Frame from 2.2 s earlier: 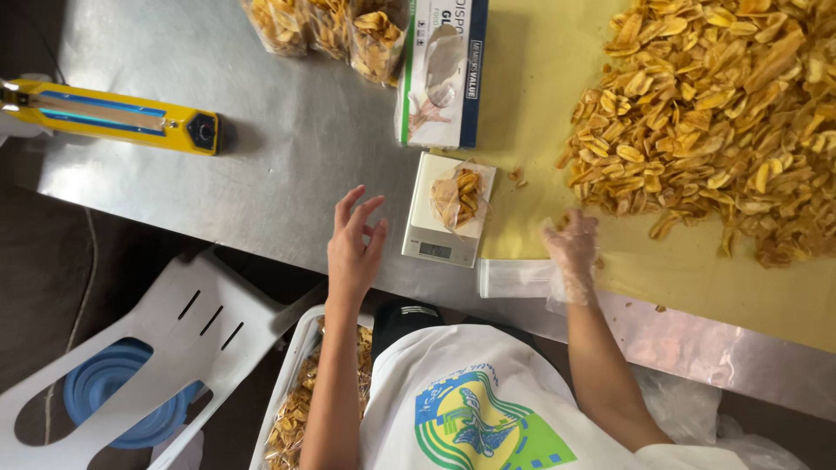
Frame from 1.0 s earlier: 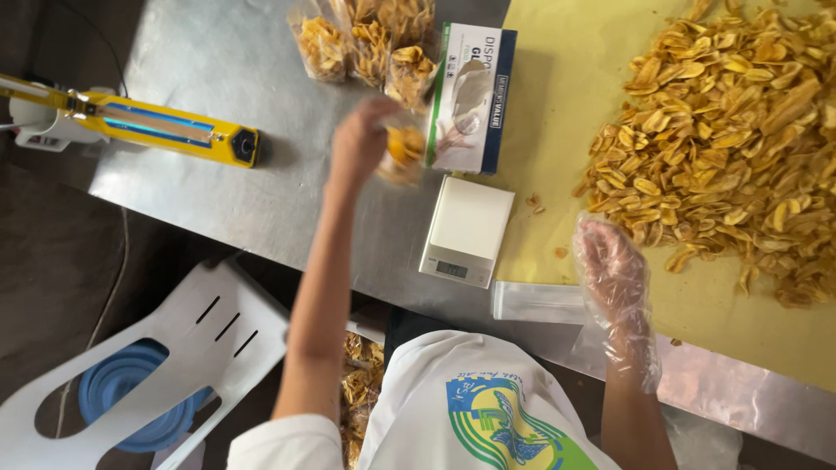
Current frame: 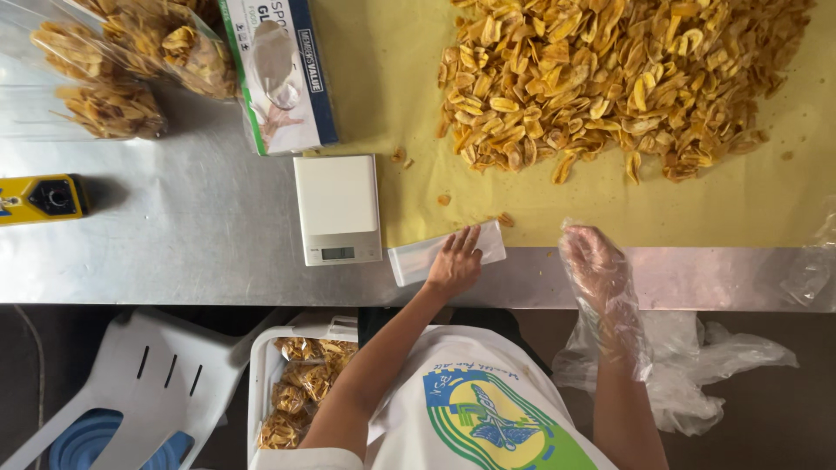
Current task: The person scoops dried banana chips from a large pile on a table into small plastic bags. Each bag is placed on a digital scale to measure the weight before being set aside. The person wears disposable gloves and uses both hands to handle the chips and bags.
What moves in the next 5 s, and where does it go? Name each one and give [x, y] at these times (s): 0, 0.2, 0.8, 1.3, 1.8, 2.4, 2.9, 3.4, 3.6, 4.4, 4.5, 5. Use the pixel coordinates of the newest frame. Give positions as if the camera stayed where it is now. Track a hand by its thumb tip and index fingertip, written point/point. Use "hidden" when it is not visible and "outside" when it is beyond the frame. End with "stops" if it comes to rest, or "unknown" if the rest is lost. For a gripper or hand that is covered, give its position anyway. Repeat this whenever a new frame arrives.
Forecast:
small clear bag of banana chips: hidden hidden hidden hidden hidden hidden hidden hidden [475, 236] [507, 190] [524, 187] [549, 174]
left hand: [477, 265]/[474, 252] [480, 260]/[484, 239] [470, 259]/[473, 248] [476, 249]/[477, 233] [462, 253]/[475, 235] [464, 253]/[473, 238] [465, 247]/[467, 234] [473, 261]/[469, 256] [477, 250]/[468, 248] [533, 235]/[526, 230] [533, 242]/[527, 236] [514, 216]/[505, 196]
right hand: [565, 241]/[569, 229] [560, 236]/[564, 223] [561, 240]/[563, 227] [550, 242]/[552, 228] [506, 241]/[501, 222] [517, 240]/[526, 212] [514, 244]/[520, 217] [500, 232]/[497, 219] [487, 221]/[480, 221] [499, 174]/[498, 162] [516, 151]/[507, 151] [557, 146]/[547, 130]

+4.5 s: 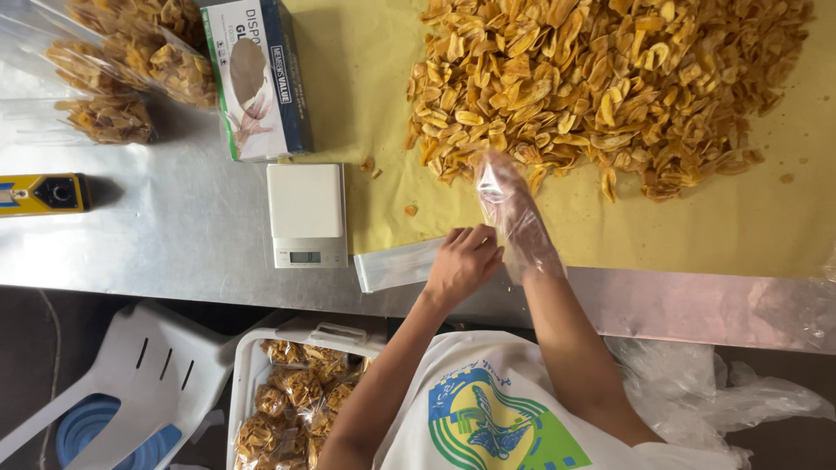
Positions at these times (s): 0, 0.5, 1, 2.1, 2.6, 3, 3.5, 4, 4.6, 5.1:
small clear bag of banana chips: [496, 196] [516, 183] [517, 189] [525, 164] [546, 149] [564, 158] [557, 161] [528, 170] [515, 175] [519, 173]
handful of banana chips: hidden hidden hidden hidden [606, 171] [627, 192] [579, 142] hidden hidden hidden
handful of banana chips: hidden hidden hidden hidden hidden hidden hidden hidden [566, 173] [550, 165]
left hand: [498, 249]/[492, 244] [481, 223]/[471, 203] [496, 248]/[499, 224] [490, 191]/[511, 178] [524, 183]/[537, 135] [549, 178]/[557, 131] [539, 180]/[544, 125] [500, 188]/[514, 140] [496, 196]/[507, 150] [497, 190]/[502, 141]
right hand: [493, 161]/[487, 161] [524, 155]/[516, 139] [535, 149]/[520, 151] [699, 157]/[674, 165] [639, 145]/[612, 149] [654, 182]/[630, 178] [616, 166]/[606, 124] [663, 233]/[631, 231] [599, 146]/[576, 150] [610, 144]/[599, 136]

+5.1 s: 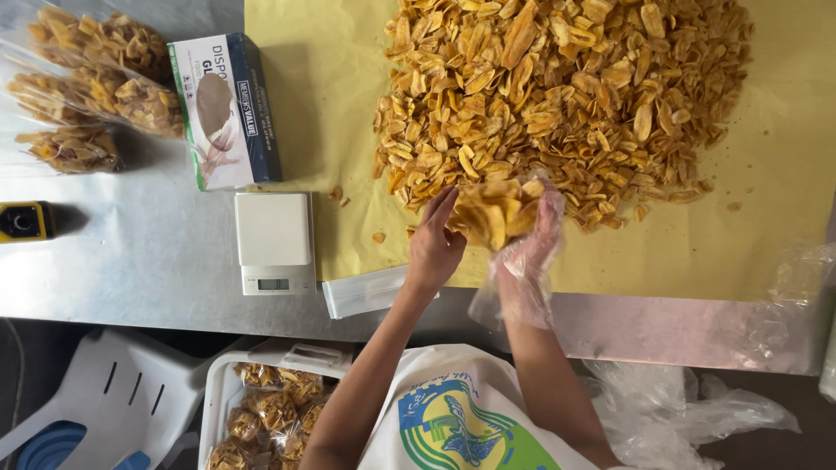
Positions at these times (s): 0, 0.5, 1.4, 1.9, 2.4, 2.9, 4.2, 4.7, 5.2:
small clear bag of banana chips: [473, 219] [387, 241] [260, 239] [250, 228] stops
left hand: [452, 236]/[455, 190] [372, 267]/[382, 218] [255, 254]/[252, 223] [239, 270]/[228, 244] [234, 292]/[226, 273] [231, 291]/[224, 273] [240, 284]/[236, 268] [237, 281]/[232, 263] [239, 269]/[236, 251]
right hand: [556, 194]/[549, 183] [598, 189]/[599, 180] [447, 227]/[474, 213] [357, 193]/[367, 163] [403, 230]/[384, 226] [404, 208]/[409, 202] [493, 193]/[514, 180] [409, 198]/[413, 190] [381, 215]/[395, 197]

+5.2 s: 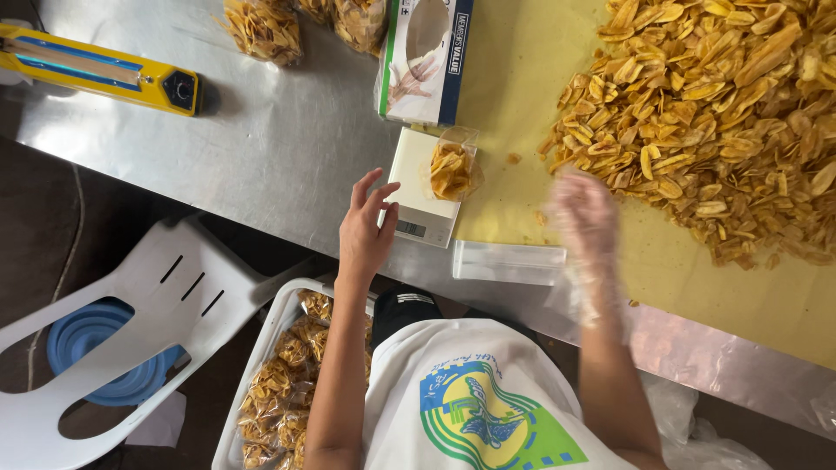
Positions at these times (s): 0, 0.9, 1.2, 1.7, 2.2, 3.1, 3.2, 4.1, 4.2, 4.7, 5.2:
small clear bag of banana chips: [452, 168] [452, 168] [452, 168] [452, 168] [452, 168] [452, 168] [452, 168] [320, 57] stops
few banana chips: hidden [597, 183] [607, 167] [490, 165] [611, 160] hidden hidden hidden hidden hidden hidden
left hand: [393, 204]/[396, 185] [386, 206]/[388, 187] [385, 206]/[388, 187] [387, 205]/[390, 185] [399, 199]/[402, 178] [430, 184]/[434, 162] [437, 180]/[440, 160] [297, 18]/outside [292, 2]/outside [530, 287]/[538, 268] [521, 293]/[523, 278]
right hand: [560, 196]/[567, 181] [587, 192]/[589, 192] [599, 175]/[608, 173] [493, 168]/[494, 160] [613, 164]/[615, 160] [513, 154]/[507, 139] [510, 122]/[499, 114] [576, 202]/[571, 192] [581, 219]/[578, 210] [625, 282]/[631, 271] [622, 293]/[629, 279]

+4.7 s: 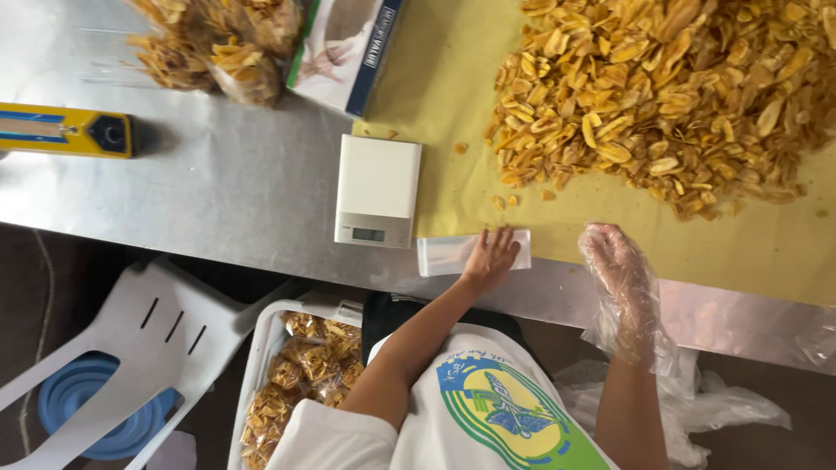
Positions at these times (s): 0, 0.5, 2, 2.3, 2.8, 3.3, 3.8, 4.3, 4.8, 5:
small clear bag of banana chips: hidden hidden hidden hidden hidden hidden [508, 230] [535, 201] [587, 195] [581, 204]
left hand: [506, 264]/[511, 244] [498, 272]/[497, 256] [502, 257]/[503, 238] [501, 253]/[499, 239] [497, 251]/[502, 240] [501, 262]/[498, 256] [508, 225]/[504, 228] [561, 242]/[558, 237] [555, 236]/[560, 215] [552, 254]/[563, 235]
right hand: [588, 241]/[594, 229] [591, 253]/[596, 238] [579, 256]/[582, 241] [579, 258]/[581, 242] [572, 259]/[576, 244] [548, 254]/[546, 242] [518, 237]/[512, 237] [532, 239]/[531, 201] [582, 175]/[589, 162] [596, 157]/[579, 152]

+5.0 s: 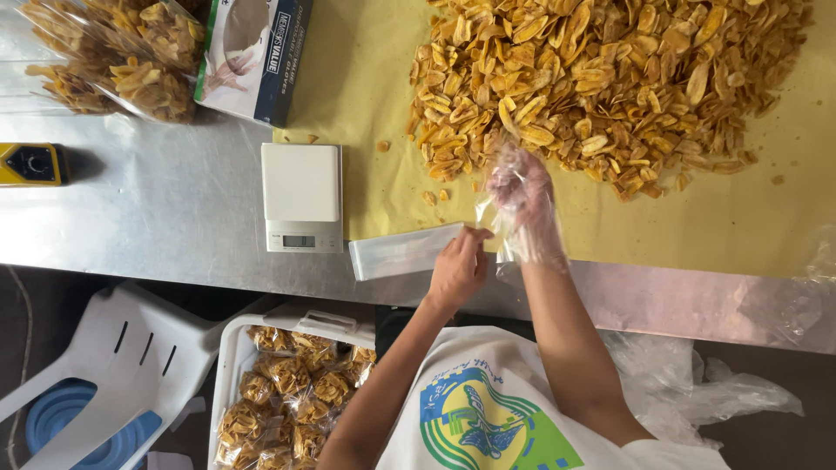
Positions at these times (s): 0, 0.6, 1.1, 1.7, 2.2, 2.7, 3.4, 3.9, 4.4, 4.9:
small clear bag of banana chips: [507, 196] [436, 247] [416, 169] [473, 161] [513, 165] [509, 156] [498, 162] [506, 166] [472, 178] [369, 190]
handful of banana chips: hidden hidden [467, 154] [558, 151] [559, 159] hidden hidden hidden hidden hidden
handful of banana chips: hidden hidden hidden hidden hidden hidden [569, 135] [579, 163] hidden hidden
left hand: [481, 249]/[487, 230] [425, 231]/[425, 230] [393, 198]/[393, 147] [444, 184]/[457, 137] [499, 180]/[500, 125] [482, 183]/[491, 124] [469, 197]/[475, 143] [483, 197]/[486, 138] [447, 209]/[452, 150] [349, 215]/[352, 164]
right hand: [519, 147]/[503, 143] [440, 245]/[425, 240] [498, 157]/[451, 138] [600, 149]/[578, 119] [577, 140]/[584, 123] [599, 186]/[576, 177] [610, 135]/[574, 113] [616, 158]/[589, 135] [543, 188]/[538, 152] [602, 221]/[609, 216]

